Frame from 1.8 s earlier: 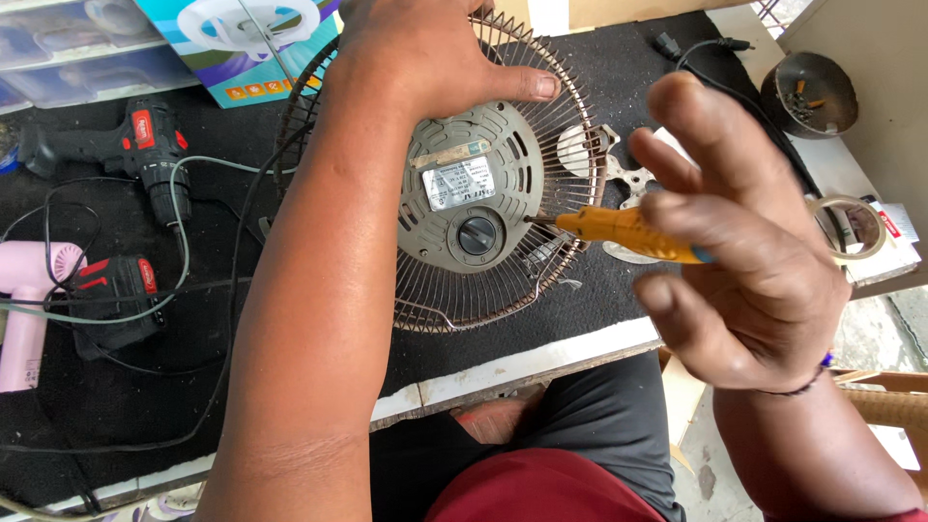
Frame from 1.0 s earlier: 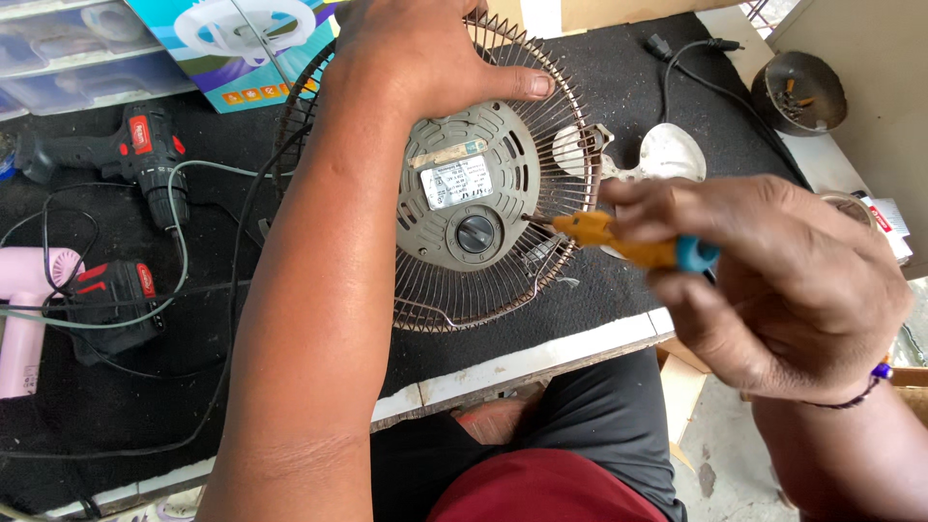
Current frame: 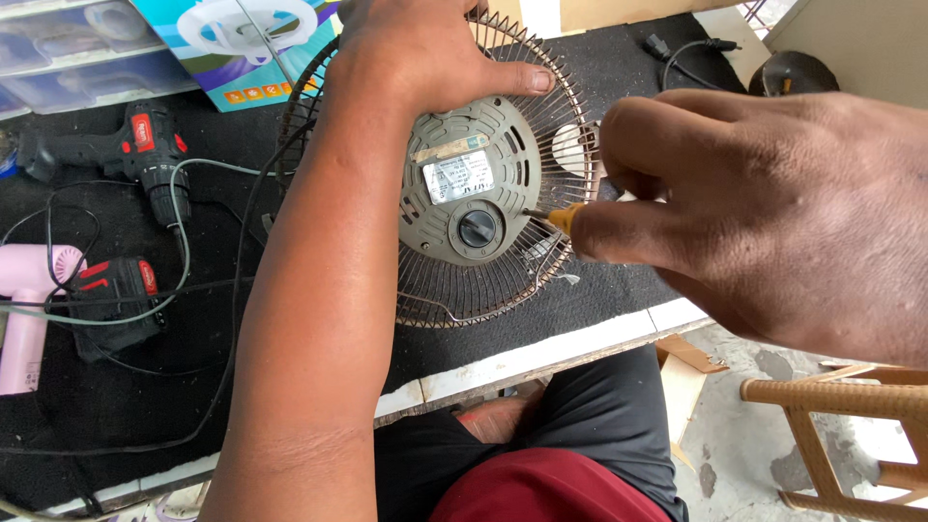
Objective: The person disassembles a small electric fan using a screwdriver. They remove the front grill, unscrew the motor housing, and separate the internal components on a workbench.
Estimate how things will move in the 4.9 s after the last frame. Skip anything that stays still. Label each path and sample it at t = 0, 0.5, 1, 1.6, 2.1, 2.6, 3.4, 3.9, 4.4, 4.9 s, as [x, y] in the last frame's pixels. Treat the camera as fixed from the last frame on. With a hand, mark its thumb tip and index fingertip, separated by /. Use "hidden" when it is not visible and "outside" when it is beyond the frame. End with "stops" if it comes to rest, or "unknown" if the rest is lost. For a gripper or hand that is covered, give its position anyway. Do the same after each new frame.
yellow screwdriver with blue cap: [566, 219] [584, 190] [622, 201] [598, 216] [570, 219] [569, 216] [652, 167] [650, 207] [659, 207] [636, 192]
small electric fan with wire grill: [452, 173] [454, 172] [455, 171] [457, 172] [455, 173] [457, 172] [471, 172] [460, 164] stops
left hand: [554, 82]/[483, 9] [553, 82]/[482, 5] [553, 82]/[483, 4] [550, 82]/[479, 0] [551, 83]/[478, 8] [549, 81]/[477, 2] [517, 11]/outside [534, 193]/[521, 39] stops
right hand: [645, 198]/[593, 224] [625, 217]/[600, 143] [609, 229]/[675, 168] [616, 235]/[675, 216] [623, 230]/[668, 234] [670, 207]/[662, 233] [593, 194]/[629, 134] [725, 202]/[684, 159] [747, 169]/[712, 151] [707, 186]/[705, 168]

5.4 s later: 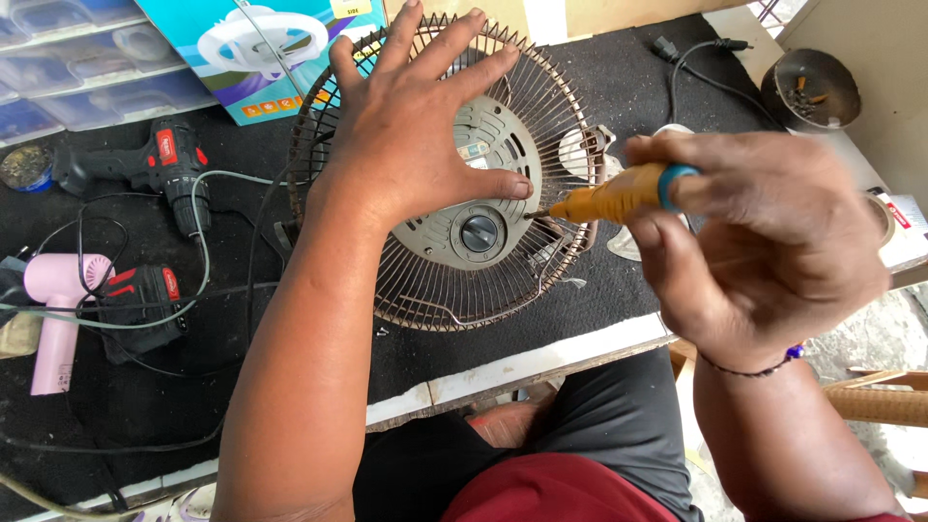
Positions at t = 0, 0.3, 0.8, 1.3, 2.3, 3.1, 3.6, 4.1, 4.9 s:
yellow screwdriver with blue cap: [615, 196] [613, 218] [621, 217] [637, 220] [663, 225] [652, 206] [645, 195] [657, 214] hidden
small electric fan with wire grill: [450, 175] [452, 177] [468, 170] stops
left hand: [529, 195]/[516, 48] [531, 195]/[518, 48] [530, 162]/[518, 38] [679, 253]/[773, 179] [611, 254]/[658, 253] [654, 268]/[705, 246] [629, 196]/[621, 188] [678, 253]/[708, 180] [710, 270]/[741, 193]
right hand: [663, 213]/[695, 196] [653, 268]/[659, 196] [676, 254]/[646, 170] [668, 277]/[766, 204] [584, 230]/[620, 262] [592, 234]/[611, 251] [611, 245]/[608, 279] [612, 252]/[621, 247] [612, 239]/[621, 240]

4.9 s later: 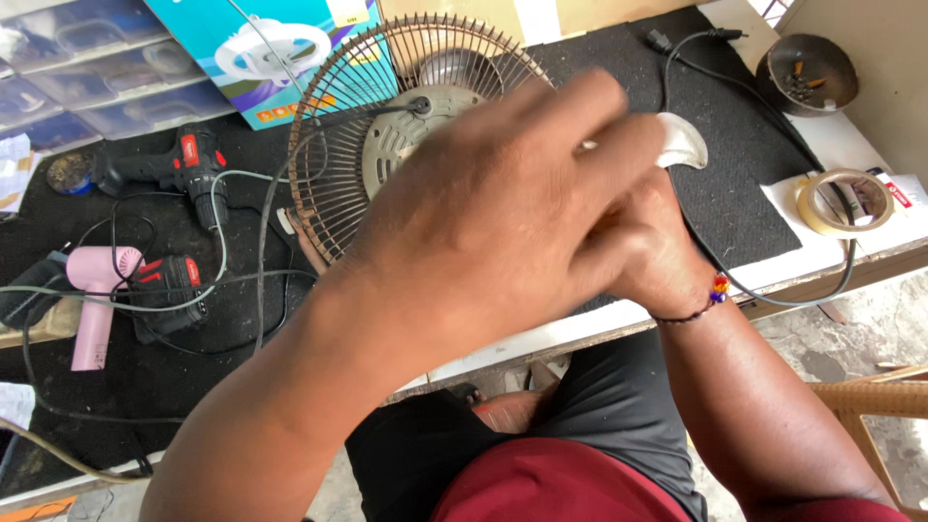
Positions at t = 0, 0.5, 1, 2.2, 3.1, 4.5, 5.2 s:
yellow screwdriver with blue cap: hidden hidden [621, 207] hidden [604, 160] [522, 124] [373, 260]
left hand: [631, 218]/[649, 145] [627, 224]/[674, 172] [591, 202]/[588, 193] [613, 215]/[670, 147] [649, 213]/[594, 120] [588, 141]/[518, 84] [400, 241]/[403, 220]
right hand: [586, 214]/[593, 213] [588, 215]/[615, 229] [584, 219]/[603, 229] [568, 210]/[583, 213] [554, 208]/[573, 217] [520, 212]/[548, 216] [519, 195]/[522, 194]

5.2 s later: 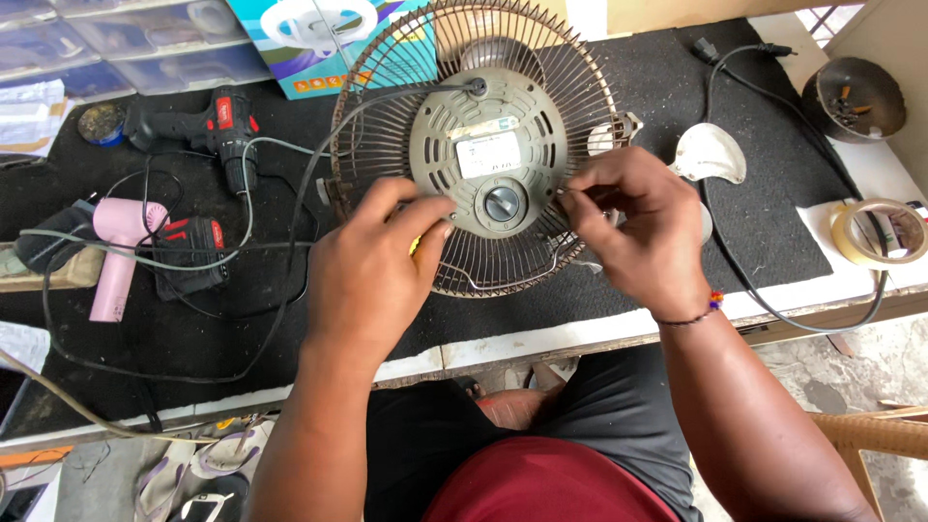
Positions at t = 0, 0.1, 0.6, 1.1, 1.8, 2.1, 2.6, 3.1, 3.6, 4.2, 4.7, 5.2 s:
yellow screwdriver with blue cap: [416, 242] [413, 209] hidden hidden hidden hidden hidden [459, 129] [598, 118] [533, 163] [531, 169] [498, 229]
left hand: [444, 227]/[451, 206] [448, 224]/[448, 215] [457, 219]/[455, 238] [461, 212]/[465, 197] [435, 223]/[440, 237] [454, 216]/[452, 227] [445, 205]/[447, 204] [482, 124]/[519, 113] [456, 228]/[467, 173] [457, 223]/[453, 210] stops
right hand: [570, 193]/[574, 192] [577, 204]/[584, 198] [497, 340]/[496, 337] [419, 336]/[437, 338] [561, 249]/[564, 249] [540, 240]/[549, 221] [538, 249]/[547, 228] [484, 229]/[490, 183] [587, 140]/[723, 3] [528, 197]/[589, 105] [528, 202]/[586, 118] [502, 250]/[529, 209]

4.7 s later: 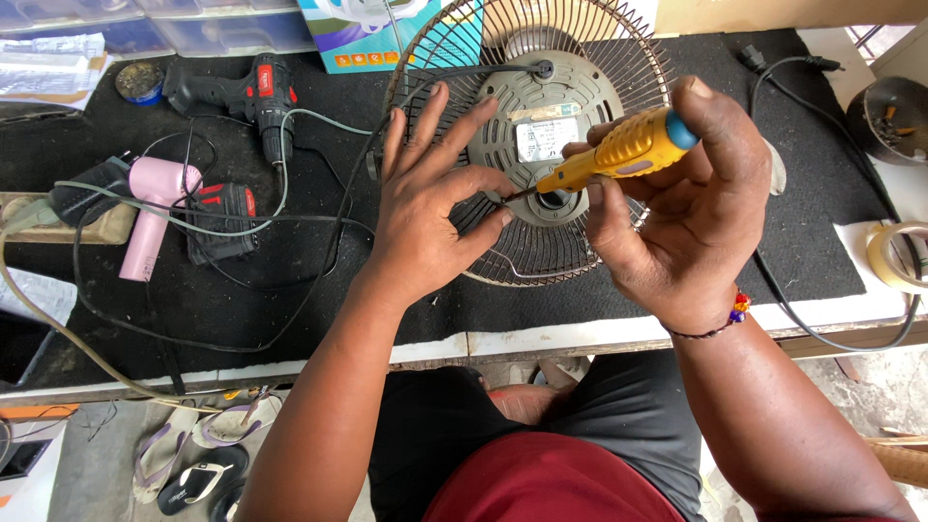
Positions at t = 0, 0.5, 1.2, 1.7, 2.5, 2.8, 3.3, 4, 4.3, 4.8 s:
yellow screwdriver with blue cap: [615, 154] [580, 211] [554, 229] [547, 210] [545, 208] [544, 223] [545, 216] [692, 220] [653, 183] [625, 200]
left hand: [510, 206]/[505, 200] [510, 205]/[507, 200] [510, 208]/[505, 200] [501, 207]/[503, 200] [503, 203]/[504, 191] [501, 202]/[505, 193] [494, 205]/[502, 195] [502, 199]/[496, 212] [505, 199]/[507, 208] [509, 184]/[503, 186]
right hand: [602, 188]/[689, 103] [574, 235]/[628, 190] [541, 271]/[584, 226] [569, 245]/[560, 209] [579, 263]/[558, 227] [551, 281]/[551, 253] [568, 288]/[525, 239] [751, 244]/[700, 194] [709, 155]/[714, 103] [668, 174]/[672, 130]

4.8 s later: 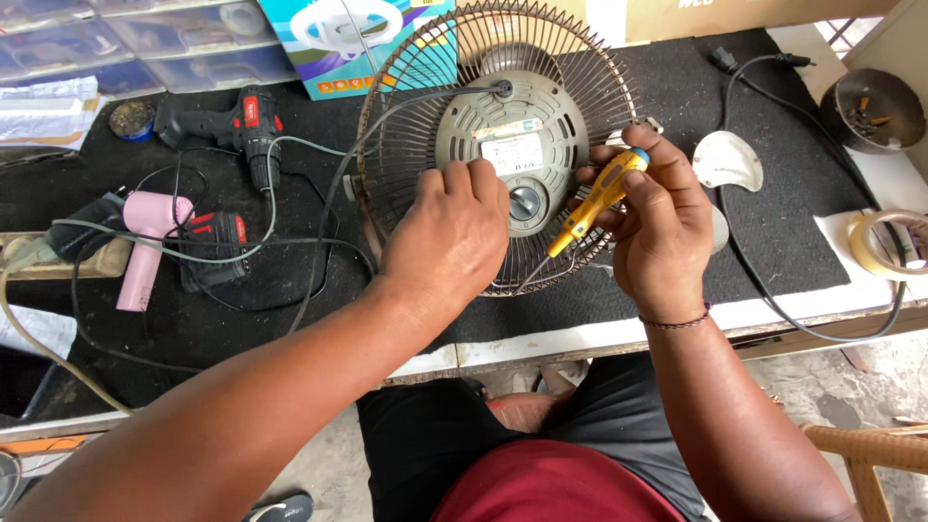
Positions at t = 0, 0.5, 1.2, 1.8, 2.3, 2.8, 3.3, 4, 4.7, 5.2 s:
yellow screwdriver with blue cap: [592, 206] [591, 206] [591, 205] [589, 208] [588, 209] [590, 209] [590, 209] [635, 183] [618, 151] [629, 134]
left hand: [478, 197]/[474, 200] [472, 198]/[474, 203] [450, 226]/[468, 214] [473, 217]/[476, 222] [478, 207]/[482, 209] [477, 209]/[479, 212] [492, 204]/[480, 203] [481, 220]/[412, 96] [489, 234]/[440, 112] [495, 240]/[444, 114]
right hand: [630, 179]/[630, 136] [626, 178]/[626, 139] [623, 181]/[626, 140] [622, 183]/[625, 143] [623, 183]/[624, 143] [623, 183]/[626, 143] [622, 187]/[624, 142] [591, 193]/[615, 123] [560, 228]/[573, 107] [575, 191]/[580, 107]

